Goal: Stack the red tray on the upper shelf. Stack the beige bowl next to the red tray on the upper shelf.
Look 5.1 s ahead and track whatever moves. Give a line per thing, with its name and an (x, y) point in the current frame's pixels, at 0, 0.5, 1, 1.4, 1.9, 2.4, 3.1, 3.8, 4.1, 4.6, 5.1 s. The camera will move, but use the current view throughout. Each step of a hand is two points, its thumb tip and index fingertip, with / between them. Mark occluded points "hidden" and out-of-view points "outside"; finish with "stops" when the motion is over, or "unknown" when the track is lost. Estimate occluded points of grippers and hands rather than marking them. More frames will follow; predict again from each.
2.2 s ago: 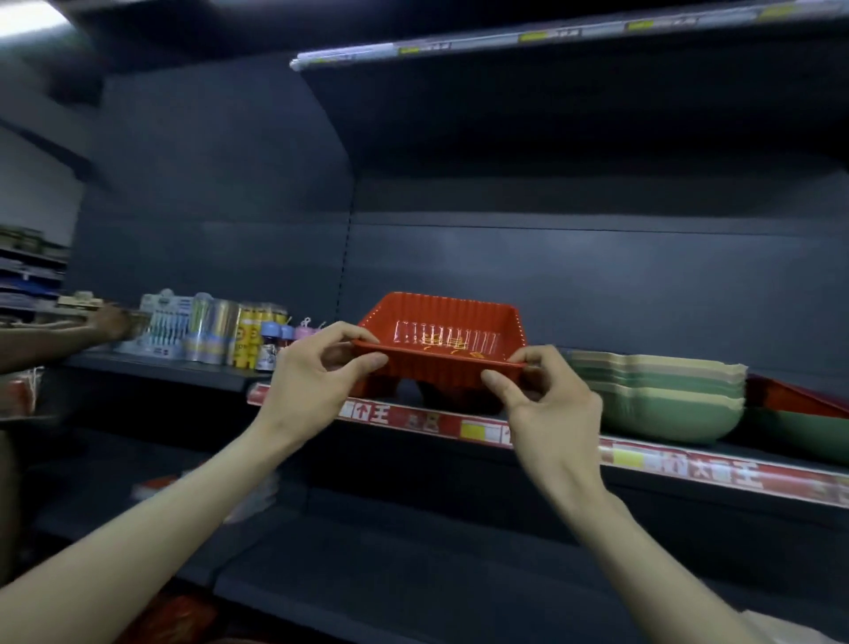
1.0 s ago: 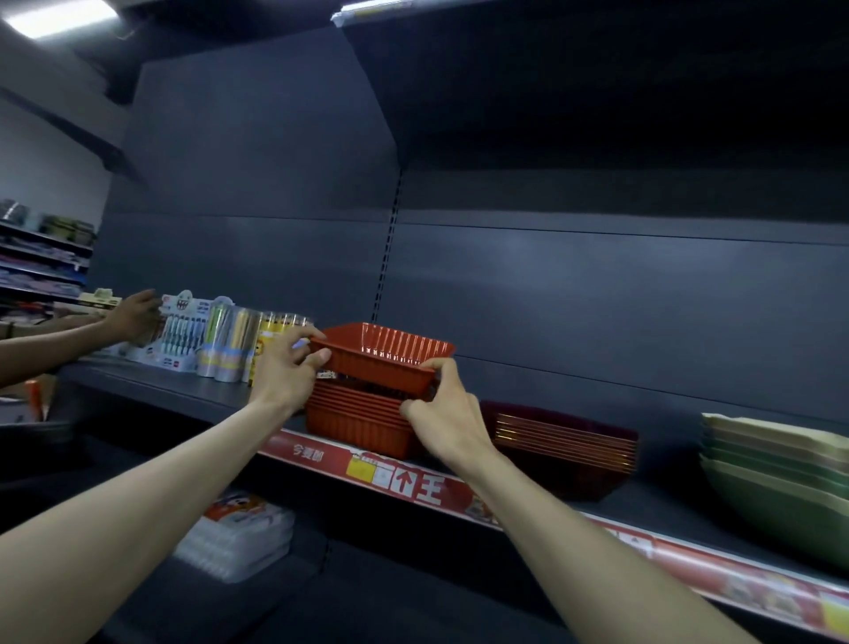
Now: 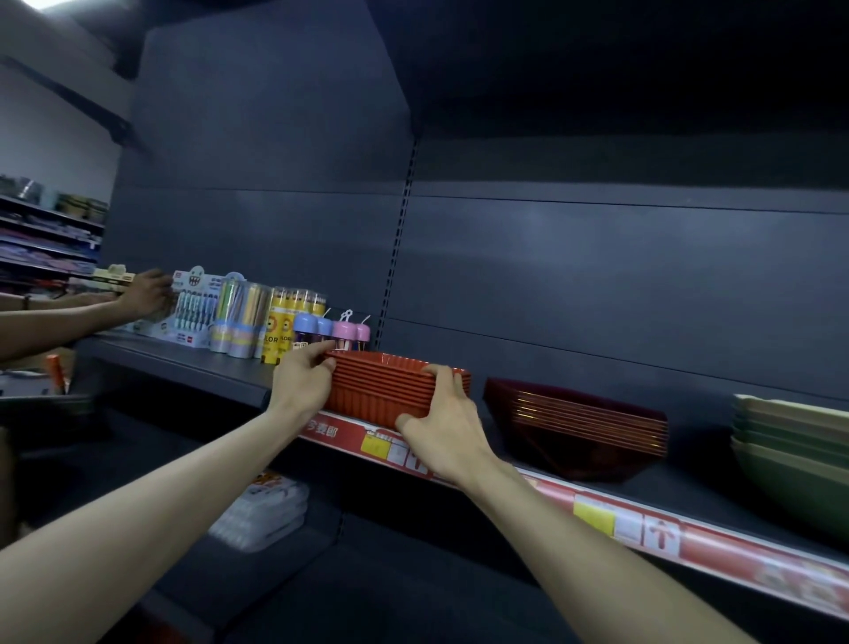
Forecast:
left hand: (328, 357)/(331, 342) (325, 367)/(330, 346) (415, 459)/(428, 448) (557, 586)/(553, 555) outside outside outside outside outside outside outside
right hand: (396, 420)/(418, 371) (408, 421)/(439, 369) (469, 476)/(462, 458) (587, 571)/(567, 532) outside outside outside outside outside outside outside

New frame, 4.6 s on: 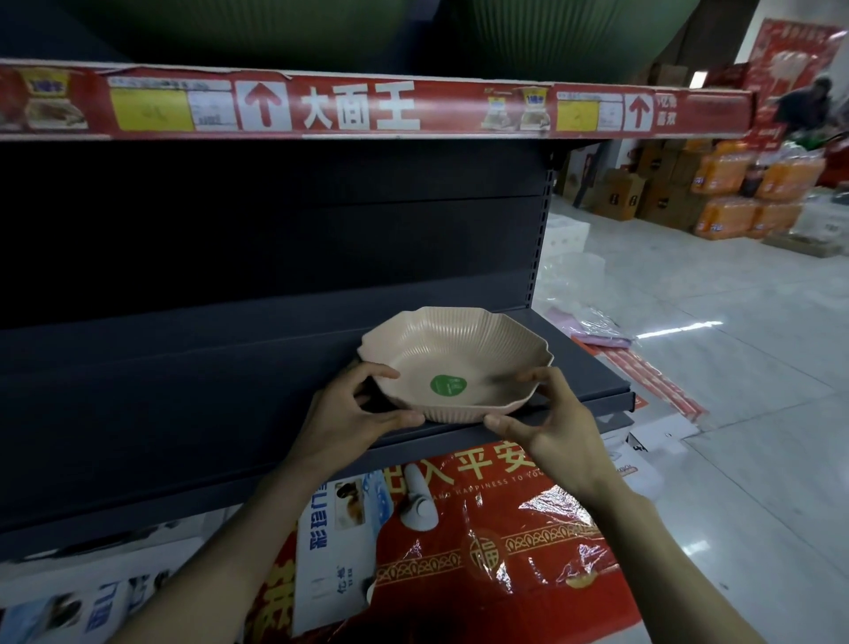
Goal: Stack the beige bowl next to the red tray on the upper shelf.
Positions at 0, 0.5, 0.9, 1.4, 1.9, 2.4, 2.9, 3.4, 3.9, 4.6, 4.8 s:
beige ribbed bowl: (455, 363) (456, 378) (437, 391) (282, 524) hidden hidden hidden hidden hidden outside outside
left hand: (423, 419)/(402, 373) (410, 426)/(392, 392) (387, 426)/(356, 364) (205, 546)/(189, 415) unknown
right hand: (488, 422)/(517, 384) (489, 426)/(523, 397) (482, 427)/(528, 389) (407, 548)/(481, 430) unknown

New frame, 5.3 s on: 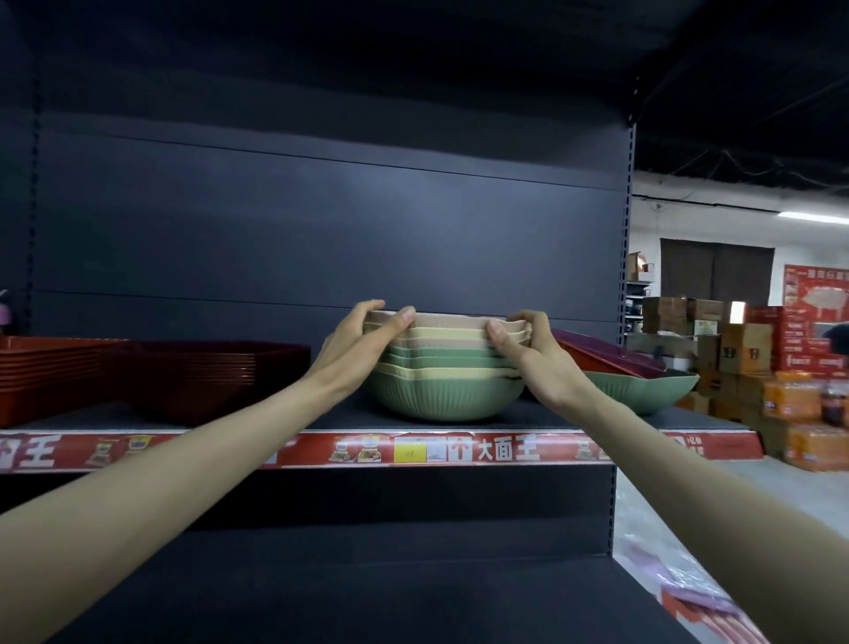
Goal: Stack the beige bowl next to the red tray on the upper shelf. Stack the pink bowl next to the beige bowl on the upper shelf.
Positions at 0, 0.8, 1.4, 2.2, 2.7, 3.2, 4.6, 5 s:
translucent pink bowl: (610, 353) (610, 353) (610, 353) (610, 353) (624, 353) (626, 353) (535, 264) (390, 239)
left hand: (408, 306)/(387, 300) (423, 325)/(389, 299) (469, 363)/(472, 333) (588, 327)/(594, 334) (583, 340)/(578, 342) (577, 333)/(576, 339) (484, 240)/(475, 241) (333, 228)/(330, 225)
right hand: (492, 319)/(508, 319) (489, 324)/(534, 301) (523, 349)/(534, 330) (685, 378)/(689, 369) (665, 361)/(660, 361) (653, 365)/(653, 362) (573, 278)/(575, 271) (447, 260)/(442, 251)

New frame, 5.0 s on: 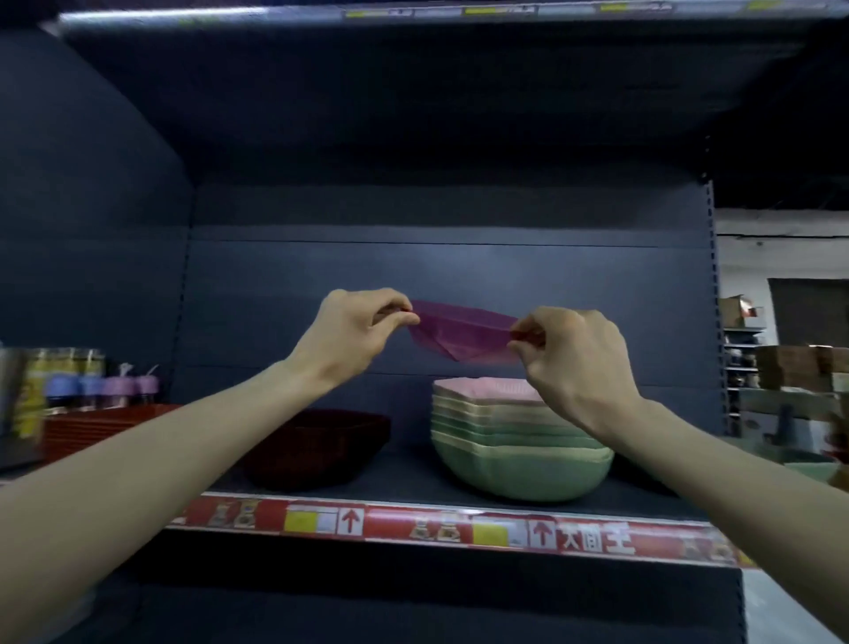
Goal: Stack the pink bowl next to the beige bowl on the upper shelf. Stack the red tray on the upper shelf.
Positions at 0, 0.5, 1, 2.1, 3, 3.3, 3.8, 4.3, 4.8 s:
translucent pink bowl: (466, 332) (328, 374) (303, 420) (356, 418) stops
left hand: (414, 318)/(412, 314) (265, 358)/(263, 354) (240, 408)/(239, 402) (247, 437)/(234, 409) (263, 427)/(262, 388) (327, 415)/(336, 377) (536, 431)/(544, 413) (706, 463)/(707, 459) (659, 430)/(645, 431)
right hand: (519, 342)/(514, 333) (361, 373)/(364, 363) (342, 413)/(338, 409) (314, 440)/(334, 431) (336, 435)/(363, 404) (368, 441)/(382, 408) (582, 437)/(580, 429) (803, 482)/(796, 477) (800, 470)/(791, 445)

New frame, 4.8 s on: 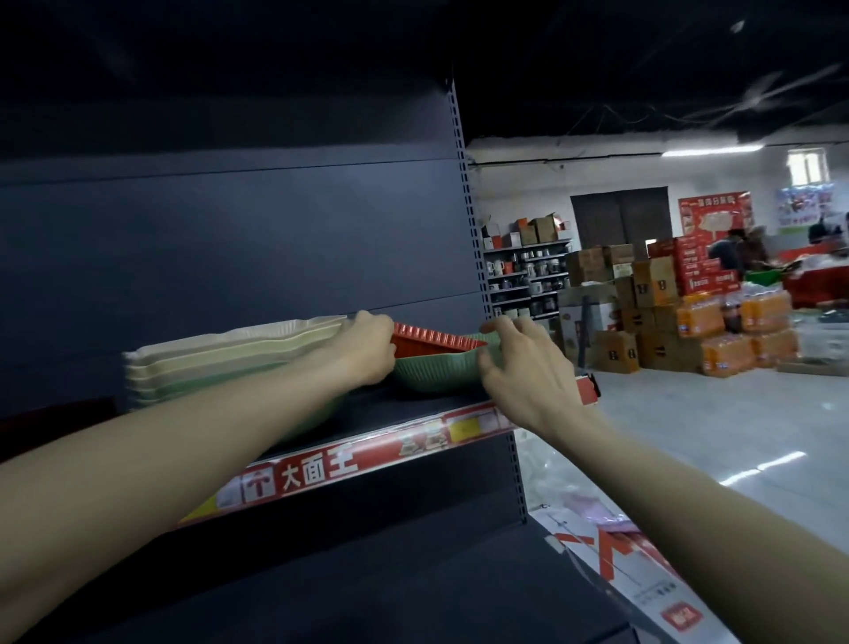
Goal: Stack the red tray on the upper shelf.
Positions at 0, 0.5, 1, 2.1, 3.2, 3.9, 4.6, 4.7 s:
red ribbed tray: (432, 343) (442, 339) (449, 304) (216, 253) outside outside outside outside
left hand: (391, 342)/(382, 346) (393, 317)/(391, 332) (390, 279)/(381, 294) (39, 252)/(45, 260) outside outside outside outside
right hand: (484, 349)/(484, 328) (485, 354)/(490, 332) (479, 306)/(504, 277) (208, 269)/(260, 244) outside outside outside outside

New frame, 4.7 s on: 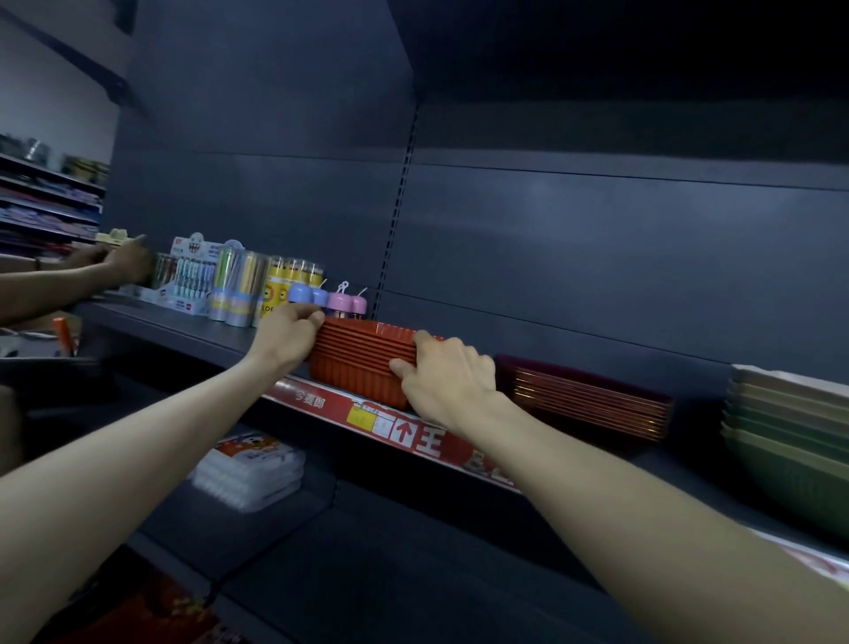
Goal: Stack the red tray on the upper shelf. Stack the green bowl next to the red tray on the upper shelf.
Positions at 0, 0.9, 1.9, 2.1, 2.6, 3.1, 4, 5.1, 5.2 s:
red ribbed tray: (367, 339) (391, 337) (391, 337) (391, 337) (391, 337) hidden hidden hidden hidden
left hand: (316, 313)/(320, 312) (344, 317)/(352, 331) (440, 419)/(437, 403) (550, 450)/(539, 430) outside outside outside outside outside
right hand: (399, 352)/(420, 345) (404, 368)/(428, 335) (486, 417)/(489, 415) (585, 440)/(576, 446) outside outside outside outside outside

